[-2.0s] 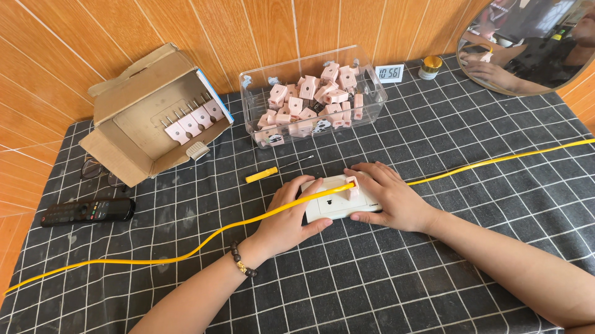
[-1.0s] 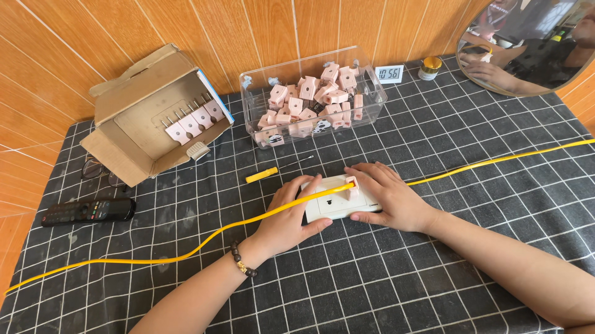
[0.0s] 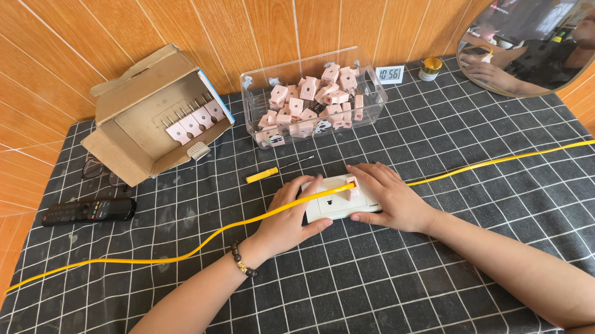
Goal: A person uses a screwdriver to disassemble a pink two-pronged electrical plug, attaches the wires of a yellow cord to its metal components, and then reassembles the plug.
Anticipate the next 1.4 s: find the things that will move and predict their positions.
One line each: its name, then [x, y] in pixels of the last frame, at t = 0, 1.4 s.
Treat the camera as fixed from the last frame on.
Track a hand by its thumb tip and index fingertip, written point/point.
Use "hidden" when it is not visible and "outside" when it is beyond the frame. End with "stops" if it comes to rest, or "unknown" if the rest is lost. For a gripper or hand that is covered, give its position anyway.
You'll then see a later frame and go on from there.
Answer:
yellow plug cord: [194, 251] [193, 278]
pink plug casing, first half: [352, 186] [348, 210]
left hand: [328, 221]/[321, 174] [338, 245]/[354, 225]
right hand: [350, 219]/[348, 169] [347, 228]/[347, 181]

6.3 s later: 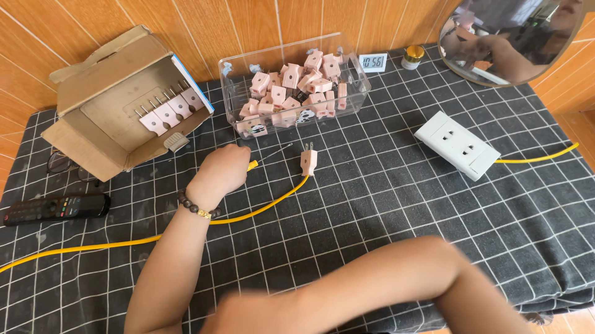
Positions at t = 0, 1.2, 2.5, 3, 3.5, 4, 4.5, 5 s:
yellow-handled screwdriver: [254, 164] [286, 166] [281, 169] stops
yellow plug cord: [156, 238] [176, 227] [184, 221] [184, 226] [184, 231] [181, 234] stops
pink plug casing, first half: [309, 161] [328, 155] [329, 154] [332, 153] [331, 160] stops
metal plug prong: [306, 147] hidden [331, 136] [330, 135] [329, 141] [328, 141] [328, 144] hidden
metal plug prong: [311, 147] hidden [338, 139] [334, 136] [332, 142] [331, 142] [332, 144] hidden
left hand: [237, 167]/[240, 167] [282, 175]/[286, 161] [273, 178]/[286, 168] [273, 167]/[283, 155] [271, 163]/[279, 162] [275, 164]/[281, 162] [277, 168]/[278, 150] [278, 166]/[281, 157]
right hand: [228, 326]/[250, 330] [337, 150]/[316, 144] [335, 155]/[321, 145] [337, 153]/[328, 144] [334, 157]/[325, 149] [331, 159]/[324, 152] stops

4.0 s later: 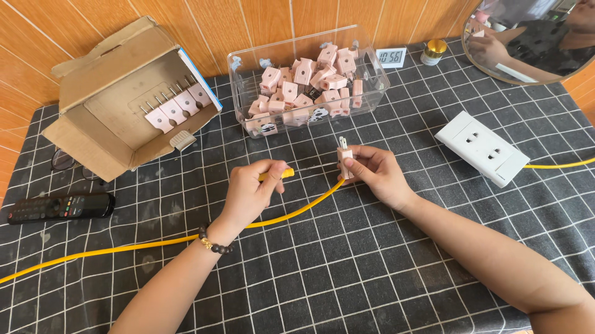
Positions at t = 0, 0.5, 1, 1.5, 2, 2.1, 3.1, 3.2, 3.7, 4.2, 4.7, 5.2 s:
yellow-handled screwdriver: [289, 173] [290, 168] [290, 168] [290, 172] [289, 171] [290, 167] [288, 171] [292, 174] [298, 187] [318, 214] [311, 207] [307, 204]
pink plug casing, first half: [344, 162] [344, 164] [344, 163] [342, 164] [341, 164] [342, 165] [341, 162] [342, 160] [350, 155] [361, 148] [367, 136] [365, 134]
pink plug casing, second half: hidden hidden [350, 158] [348, 159] [347, 159] [350, 158] [359, 159] [359, 157] [367, 155] [376, 154] [378, 139] [389, 133]
metal plug prong: [345, 143] [345, 145] hidden hidden hidden hidden [354, 153] [355, 151] [352, 151] [348, 152] [345, 153] [335, 145]
left hand: [285, 167]/[291, 164] [288, 171]/[288, 152] [289, 169]/[292, 159] [284, 165]/[290, 167] [289, 166]/[291, 163] [290, 170]/[292, 157] [291, 171]/[294, 165] [290, 170]/[294, 169] [303, 192]/[304, 181] [316, 218]/[319, 209] [315, 209]/[317, 200] [312, 205]/[313, 196]
right hand: [345, 161]/[337, 153] [343, 164]/[337, 155] [343, 161]/[336, 153] [341, 164]/[336, 156] [339, 165]/[335, 158] [340, 163]/[335, 157] [340, 163]/[337, 156] [340, 161]/[337, 155] [342, 160]/[341, 152] [352, 147]/[351, 145] [366, 145]/[368, 129] [374, 140]/[376, 121]

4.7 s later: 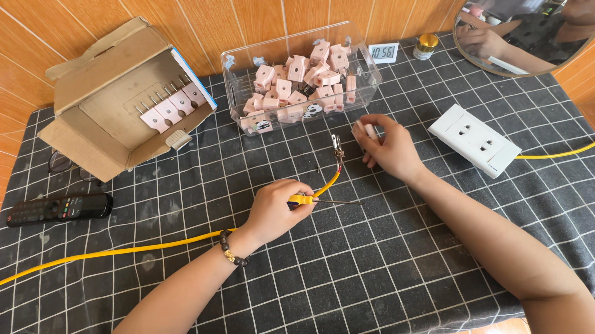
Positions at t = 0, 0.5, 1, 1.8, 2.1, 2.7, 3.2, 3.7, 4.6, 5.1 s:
yellow-handled screwdriver: [308, 200] [303, 198] [302, 200] [309, 204] [304, 184] [295, 173] [294, 176] [293, 171] [296, 185] [298, 191]
yellow plug cord: [192, 240] [192, 240] [192, 240] [193, 241] [194, 238] [194, 234] [194, 231] [193, 228] stops
pink plug casing, second half: [372, 133] [383, 126] stops
metal plug prong: [335, 144] [325, 135] [324, 136] [336, 148] [334, 146] stops
metal plug prong: [339, 147] [330, 139] [328, 140] [341, 151] [344, 151] stops
left hand: [311, 203]/[313, 194] [308, 199]/[309, 189] [309, 199]/[308, 189] [310, 206]/[313, 194] [308, 187]/[305, 169] [291, 176]/[299, 170] [288, 177]/[296, 170] [289, 173]/[292, 163] [308, 190]/[299, 179] [304, 193]/[301, 188]
right hand: [361, 139]/[363, 123] [368, 134]/[369, 115] [338, 176]/[330, 176] [346, 148]/[340, 143] [345, 151]/[342, 146] [345, 150]/[343, 146] [345, 153]/[345, 149] [345, 152]/[345, 148] [343, 149]/[343, 146] [347, 142]/[347, 139]

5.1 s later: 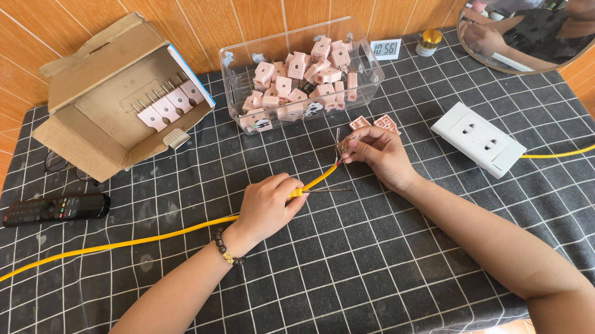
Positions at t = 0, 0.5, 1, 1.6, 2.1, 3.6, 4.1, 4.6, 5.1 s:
yellow-handled screwdriver: [298, 192] [301, 196] [302, 198] [304, 183] [294, 172] [291, 173] [290, 172] [305, 194] [304, 193]
metal plug prong: [338, 142] [331, 153] stops
left hand: [304, 194]/[301, 188] [306, 198]/[304, 191] [305, 201]/[305, 193] [307, 191]/[307, 173] [289, 175]/[297, 167] [285, 169]/[292, 167] [282, 166]/[287, 169] [305, 197]/[304, 189] [301, 195]/[303, 187]
right hand: [349, 141]/[348, 139] [343, 147]/[340, 141] [346, 152]/[338, 147] [349, 145]/[345, 146] [349, 145]/[343, 149] [342, 152]/[341, 154] [343, 149]/[341, 151] [349, 142]/[346, 145] [353, 141]/[350, 149]

